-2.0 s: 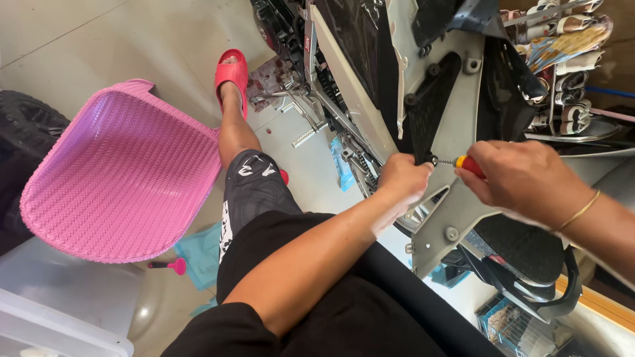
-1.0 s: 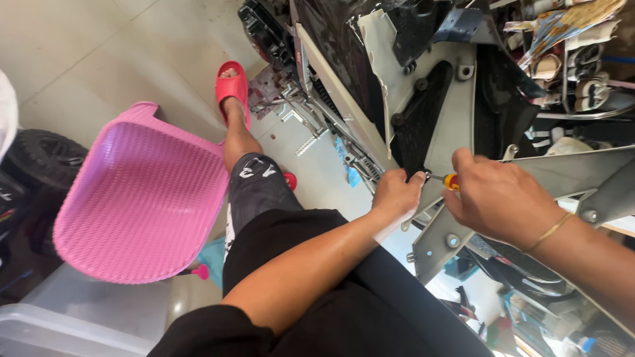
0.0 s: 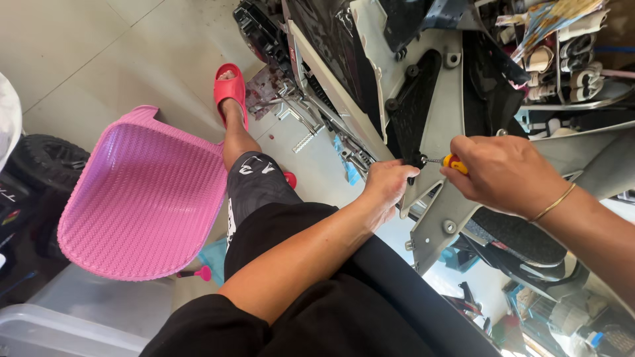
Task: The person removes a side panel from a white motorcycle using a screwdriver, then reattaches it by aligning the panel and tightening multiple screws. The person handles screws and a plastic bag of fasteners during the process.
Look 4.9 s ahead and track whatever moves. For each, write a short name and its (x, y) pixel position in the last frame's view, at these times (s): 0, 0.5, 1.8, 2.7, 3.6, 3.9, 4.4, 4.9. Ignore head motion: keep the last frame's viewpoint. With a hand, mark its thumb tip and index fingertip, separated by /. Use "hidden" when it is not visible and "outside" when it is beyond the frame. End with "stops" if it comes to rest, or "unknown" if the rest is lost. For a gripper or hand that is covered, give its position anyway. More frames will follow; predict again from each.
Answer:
red and yellow screwdriver: (451, 162) (456, 163) (452, 161) (459, 172) (428, 225) (428, 224) (432, 218) (430, 216)
white motorcycle side panel with black mesh vent: (451, 139) (453, 136) (449, 136) (455, 147) (471, 179) stops
left hand: (418, 169)/(419, 170) (418, 174)/(422, 171) (414, 182)/(413, 177) (414, 168)/(401, 172) (402, 166)/(394, 173) stops
right hand: (443, 174)/(464, 160) (445, 168)/(467, 156) (441, 167)/(461, 167) (447, 176)/(463, 166) (419, 233)/(427, 225) (421, 233)/(427, 228) (425, 227)/(429, 218) (425, 228)/(426, 219)

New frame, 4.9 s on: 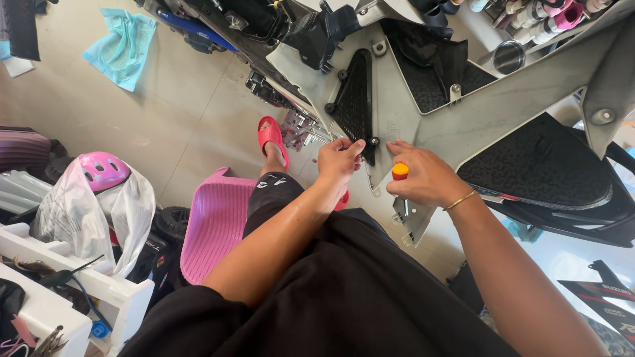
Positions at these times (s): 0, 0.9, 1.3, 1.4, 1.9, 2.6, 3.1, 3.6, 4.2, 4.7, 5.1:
red and yellow screwdriver: (400, 176) (397, 173) (405, 154) (410, 146) (434, 176) (423, 209) hidden hidden hidden hidden hidden
white motorcycle side panel with black mesh vent: (420, 122) (417, 122) (413, 118) (410, 116) (411, 120) (414, 123) (422, 121) (419, 119) (427, 110) (414, 112) (409, 117)
left hand: (363, 141)/(358, 148) (356, 138)/(353, 145) (364, 139)/(357, 143) (366, 139)/(356, 142) (365, 137)/(364, 140) (354, 132)/(354, 155) (331, 169)/(315, 180) (357, 172)/(359, 143) (375, 117)/(401, 95) (352, 159)/(340, 160) (364, 154)/(358, 152)
right hand: (395, 188)/(401, 179) (391, 187)/(397, 179) (394, 166)/(399, 169) (404, 145)/(404, 151) (423, 150)/(417, 160) (404, 212)/(422, 214) (445, 220)/(441, 190) (437, 203)/(430, 189) (445, 191)/(439, 181) (484, 137)/(483, 146) (487, 134)/(481, 140)

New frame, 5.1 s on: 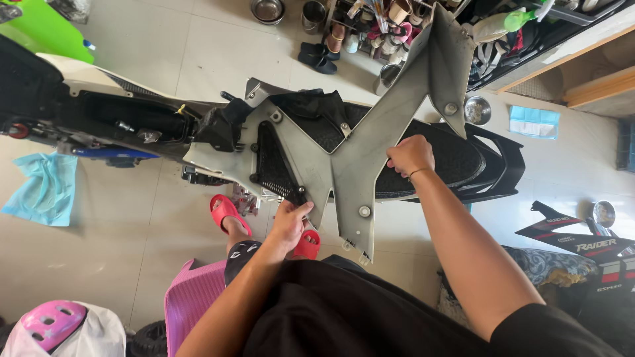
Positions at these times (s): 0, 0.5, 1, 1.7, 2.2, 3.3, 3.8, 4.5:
red and yellow screwdriver: hidden (417, 134) (441, 101) hidden hidden hidden hidden (470, 42)
white motorcycle side panel with black mesh vent: (333, 159) (338, 145) (337, 112) outside outside outside (364, 7) (319, 63)
left hand: (310, 202)/(306, 201) (316, 197)/(322, 194) (273, 139)/(285, 142) outside outside (85, 16)/(91, 14) (114, 160)/(117, 165) (77, 88)/(68, 82)
right hand: (394, 153)/(392, 159) (399, 133)/(401, 134) (410, 104)/(415, 93) outside outside (484, 30)/(479, 38) (449, 37)/(445, 43) (415, 62)/(425, 54)

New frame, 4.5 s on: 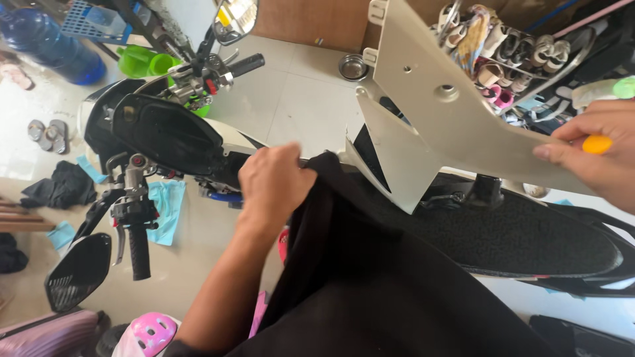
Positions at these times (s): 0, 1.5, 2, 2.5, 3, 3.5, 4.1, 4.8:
red and yellow screwdriver: (596, 145) (623, 171) (625, 160) (627, 152) outside hidden hidden hidden
white motorcycle side panel with black mesh vent: (442, 144) (438, 164) (457, 150) (453, 139) (467, 143) (479, 118) (499, 116) (481, 79)
left hand: (299, 170)/(292, 165) (343, 189)/(349, 181) (332, 190)/(320, 192) (338, 164)/(309, 184) (262, 128)/(262, 134) (360, 74)/(378, 36) (392, 70)/(426, 47) (386, 77)/(410, 54)
right hand: (540, 154)/(548, 148) (556, 177)/(565, 167) (583, 175)/(586, 176) (576, 160)/(587, 158) (595, 162)/(593, 165) (614, 128)/(601, 134) (608, 125)/(595, 134) (611, 93)/(605, 87)

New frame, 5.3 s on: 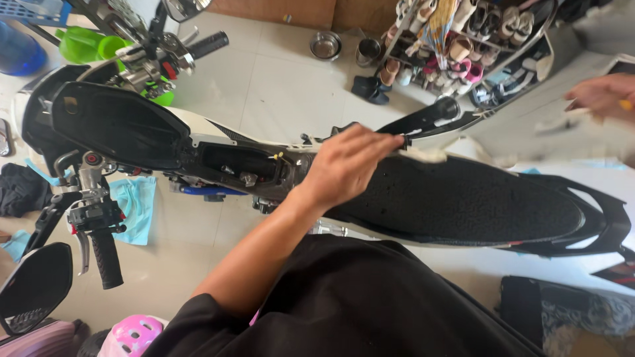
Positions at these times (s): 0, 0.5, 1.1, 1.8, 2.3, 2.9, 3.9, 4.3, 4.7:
red and yellow screwdriver: (625, 105) (560, 207) (575, 249) (587, 224) (565, 225) (552, 227) (435, 232) stops
white motorcycle side panel with black mesh vent: (486, 139) (453, 213) (477, 239) (491, 219) (479, 216) (472, 222) (465, 205) (464, 214) (464, 217)
left hand: (378, 156)/(398, 137) (391, 258)/(409, 250) (417, 321)/(416, 312) (394, 330)/(382, 317) (367, 279)/(355, 282) (452, 270)/(444, 274) (431, 230)/(438, 238) stops
right hand: (579, 100)/(567, 103) (528, 201)/(533, 186) (555, 240)/(552, 226) (568, 220)/(565, 206) (550, 224)/(551, 215) (537, 225)/(546, 220) (433, 240)/(429, 225) stops

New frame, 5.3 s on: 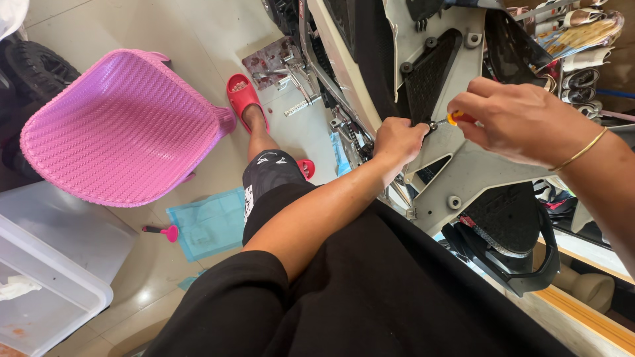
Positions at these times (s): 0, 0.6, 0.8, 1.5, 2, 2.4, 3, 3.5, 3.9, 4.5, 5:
red and yellow screwdriver: (456, 118) (455, 122) (451, 120) (459, 117) (461, 113) (457, 119) (508, 139) (497, 250) (504, 250) (489, 186) (442, 159)
white motorcycle side panel with black mesh vent: (471, 146) (473, 144) (472, 144) (469, 150) (470, 153) (463, 158) (457, 156) (461, 159) (460, 158) (497, 151) (478, 148)
left hand: (426, 126)/(413, 143) (429, 125)/(417, 141) (428, 125)/(416, 140) (429, 128)/(413, 148) (430, 126)/(412, 146) (429, 126)/(419, 142) (421, 138)/(411, 143) (422, 142)/(400, 144) (418, 144)/(395, 150) (379, 100)/(366, 111) (390, 51)/(374, 61)
right hand: (461, 129)/(460, 114) (476, 130)/(455, 109) (460, 131)/(463, 115) (454, 128)/(467, 117) (456, 121)/(470, 112) (453, 130)/(469, 116) (493, 148)/(510, 136) (486, 250)/(501, 265) (499, 246)/(515, 237) (486, 183)/(480, 182) (436, 147)/(431, 148)

